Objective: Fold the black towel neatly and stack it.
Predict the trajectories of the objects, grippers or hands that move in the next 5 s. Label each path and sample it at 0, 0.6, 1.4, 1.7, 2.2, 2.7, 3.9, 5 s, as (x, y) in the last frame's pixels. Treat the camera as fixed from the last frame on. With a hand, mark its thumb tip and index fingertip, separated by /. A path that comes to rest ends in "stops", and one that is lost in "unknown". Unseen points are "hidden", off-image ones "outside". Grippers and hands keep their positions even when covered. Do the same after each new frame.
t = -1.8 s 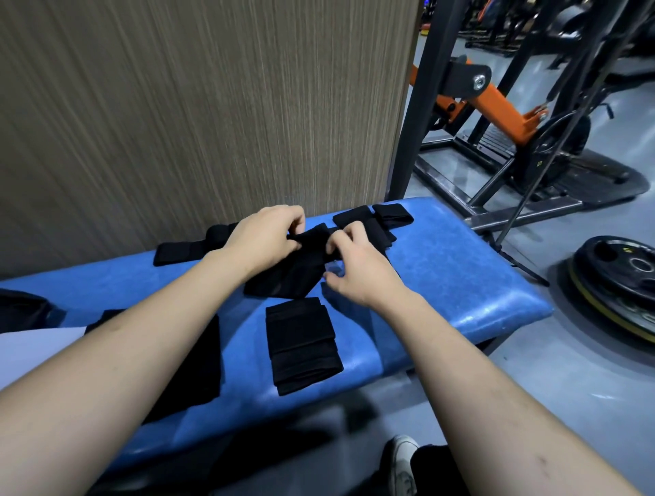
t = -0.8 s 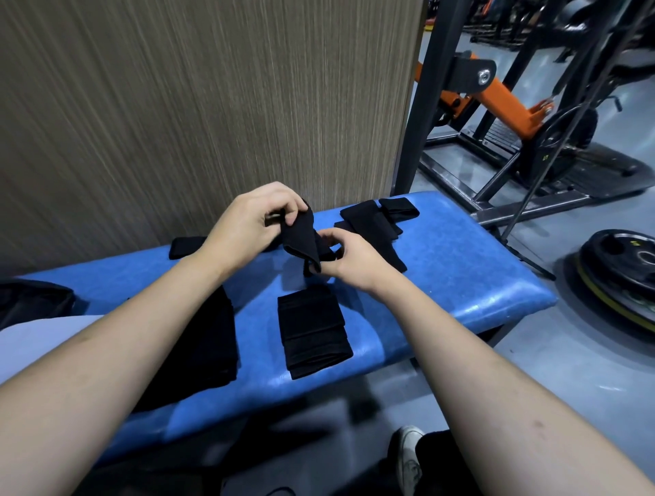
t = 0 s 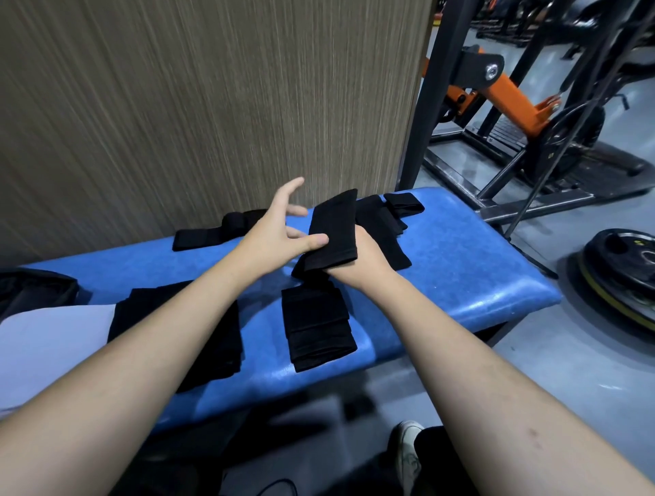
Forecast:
black wrist wrap: (332, 233) (307, 225) (300, 234) (300, 232) (312, 242) (302, 253) (322, 307) (283, 301)
small stack of folded black wraps: (318, 326) (318, 326) (318, 326) (318, 326) (318, 326) (318, 326) (324, 345) (277, 342)
left hand: (328, 242)/(307, 178) (291, 222)/(288, 191) (287, 227)/(275, 204) (288, 230)/(283, 212) (306, 231)/(293, 214) (277, 247)/(287, 219) (311, 314)/(310, 281) (267, 291)/(272, 272)
right hand: (308, 246)/(315, 251) (327, 248)/(328, 222) (316, 261)/(318, 216) (324, 225)/(327, 212) (311, 243)/(311, 232) (321, 256)/(315, 235) (336, 319)/(325, 294) (295, 307)/(289, 288)

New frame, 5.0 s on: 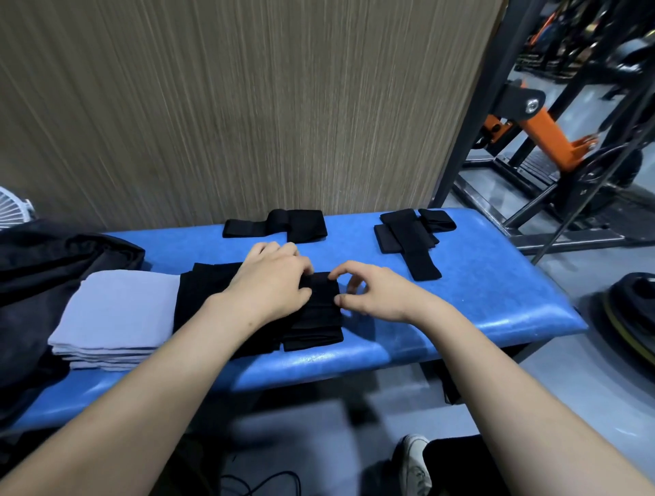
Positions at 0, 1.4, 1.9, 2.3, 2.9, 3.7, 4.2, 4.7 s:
black wrist wrap: (289, 225) (308, 213) (331, 203) (380, 214) (393, 255) (348, 264) (361, 269) (372, 269)
left hand: (312, 281)/(316, 265) (300, 239)/(304, 218) (316, 230)/(326, 206) (340, 232)/(355, 198) (332, 266)/(342, 226) (343, 278)/(341, 235) (347, 286)/(354, 244) (338, 281)/(349, 223)
right hand: (335, 298)/(331, 282) (307, 239)/(307, 214) (340, 231)/(326, 201) (384, 241)/(371, 197) (393, 277)/(381, 230) (352, 277)/(363, 204) (353, 279)/(361, 255) (372, 275)/(373, 245)

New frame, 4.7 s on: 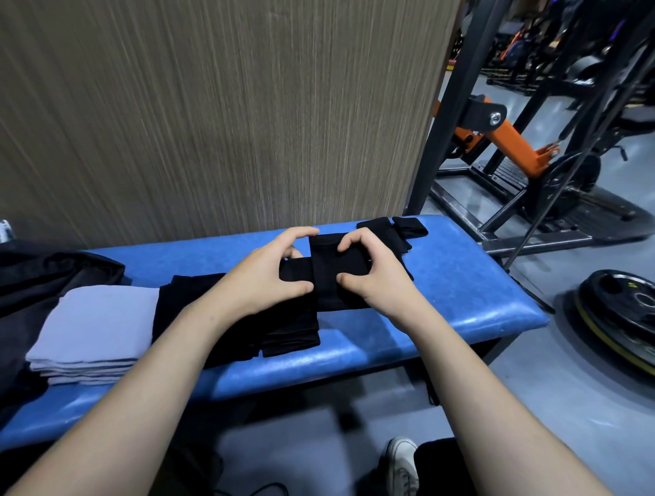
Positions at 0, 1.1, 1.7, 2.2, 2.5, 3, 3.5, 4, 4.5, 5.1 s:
black wrist wrap: (330, 271) (333, 273) (310, 270) (314, 278) (304, 282) (291, 295) (287, 303) (293, 298) (316, 295) (316, 295)
left hand: (311, 286)/(319, 231) (315, 285)/(327, 255) (307, 269)/(318, 236) (303, 272)/(312, 262) (294, 301)/(304, 265) (284, 311)/(291, 279) (286, 312)/(287, 286) (301, 295)/(297, 274) (368, 256)/(361, 224) (361, 245)/(364, 235)
right hand: (343, 279)/(342, 252) (320, 285)/(340, 217) (323, 284)/(326, 236) (326, 290)/(323, 263) (321, 289)/(317, 274) (307, 301)/(303, 287) (300, 307)/(298, 286) (316, 295)/(316, 281) (389, 261)/(403, 249) (383, 267)/(403, 250)

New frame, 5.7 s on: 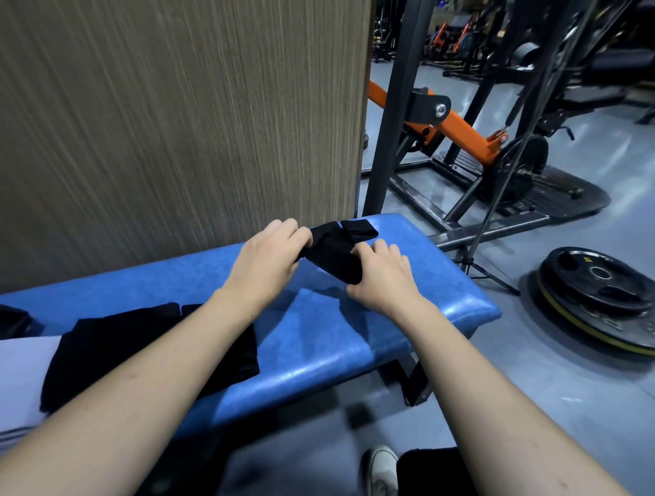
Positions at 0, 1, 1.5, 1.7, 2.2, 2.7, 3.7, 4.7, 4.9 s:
black wrist wrap: (334, 256) (326, 285) (317, 269) (312, 270) (308, 273) (304, 283) (220, 315) (215, 325) (215, 326)
left hand: (284, 258)/(297, 247) (297, 290)/(324, 267) (312, 291)/(313, 266) (316, 293)/(309, 266) (316, 277)/(314, 276) (292, 284)/(297, 275) (210, 307)/(214, 290) (210, 321)/(214, 305) (211, 324)/(213, 309)
right hand: (349, 283)/(356, 257) (330, 303)/(340, 274) (334, 297)/(335, 265) (331, 295)/(328, 260) (318, 303)/(314, 249) (319, 290)/(321, 260) (233, 316)/(238, 298) (233, 332)/(230, 308) (232, 333)/(228, 310)

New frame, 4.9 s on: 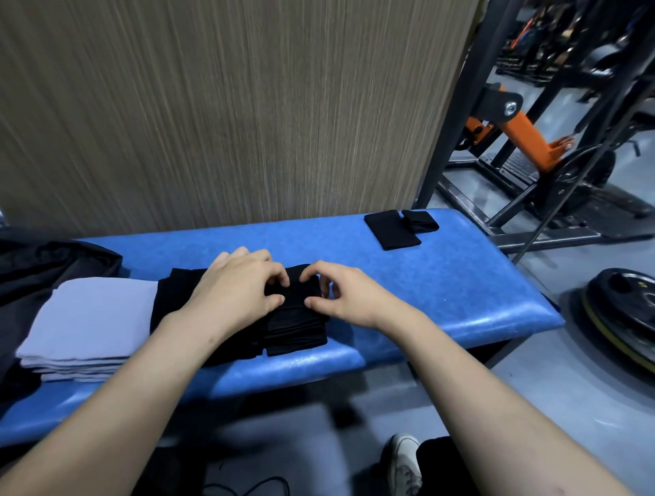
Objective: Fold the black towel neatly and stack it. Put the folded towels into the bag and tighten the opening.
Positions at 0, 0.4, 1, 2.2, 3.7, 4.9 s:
black wrist wrap: (296, 292) (303, 294) (315, 299) (315, 299) (315, 299) hidden
black wrist wrap: (397, 228) (397, 228) (401, 229) (410, 249) (390, 282) (291, 279)
left hand: (290, 290)/(292, 276) (318, 264)/(318, 256) (390, 226)/(375, 202) (388, 233)/(405, 236) (401, 243)/(391, 259) (277, 277)/(279, 265)
right hand: (307, 301)/(303, 280) (340, 279)/(338, 261) (422, 237)/(420, 212) (437, 253)/(427, 219) (390, 316)/(379, 260) (318, 278)/(310, 276)

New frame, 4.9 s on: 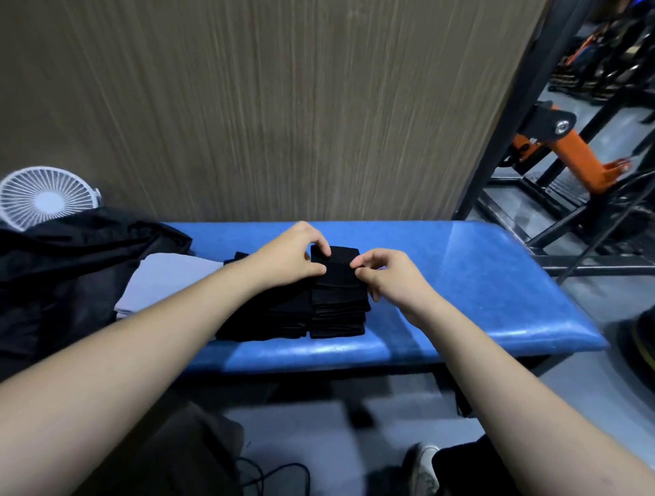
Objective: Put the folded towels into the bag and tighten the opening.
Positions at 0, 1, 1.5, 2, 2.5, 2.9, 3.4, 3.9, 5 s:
stack of folded lavender-gray towels: (164, 281) (164, 281) (171, 304) (158, 328) (136, 366) (69, 384) (5, 332) (15, 242) (60, 292)
left hand: (325, 268)/(327, 257) (176, 274)/(183, 268) (130, 310)/(140, 303) (133, 360)/(122, 376) (119, 379)/(129, 378) (9, 395)/(18, 371) outside outside (6, 270)/(0, 278)
right hand: (361, 273)/(354, 270) (248, 247)/(252, 237) (166, 301)/(163, 274) (157, 330)/(160, 293) (121, 380)/(140, 335) (81, 384)/(89, 350) (30, 341)/(37, 315) (29, 253)/(39, 233) (84, 299)/(72, 276)

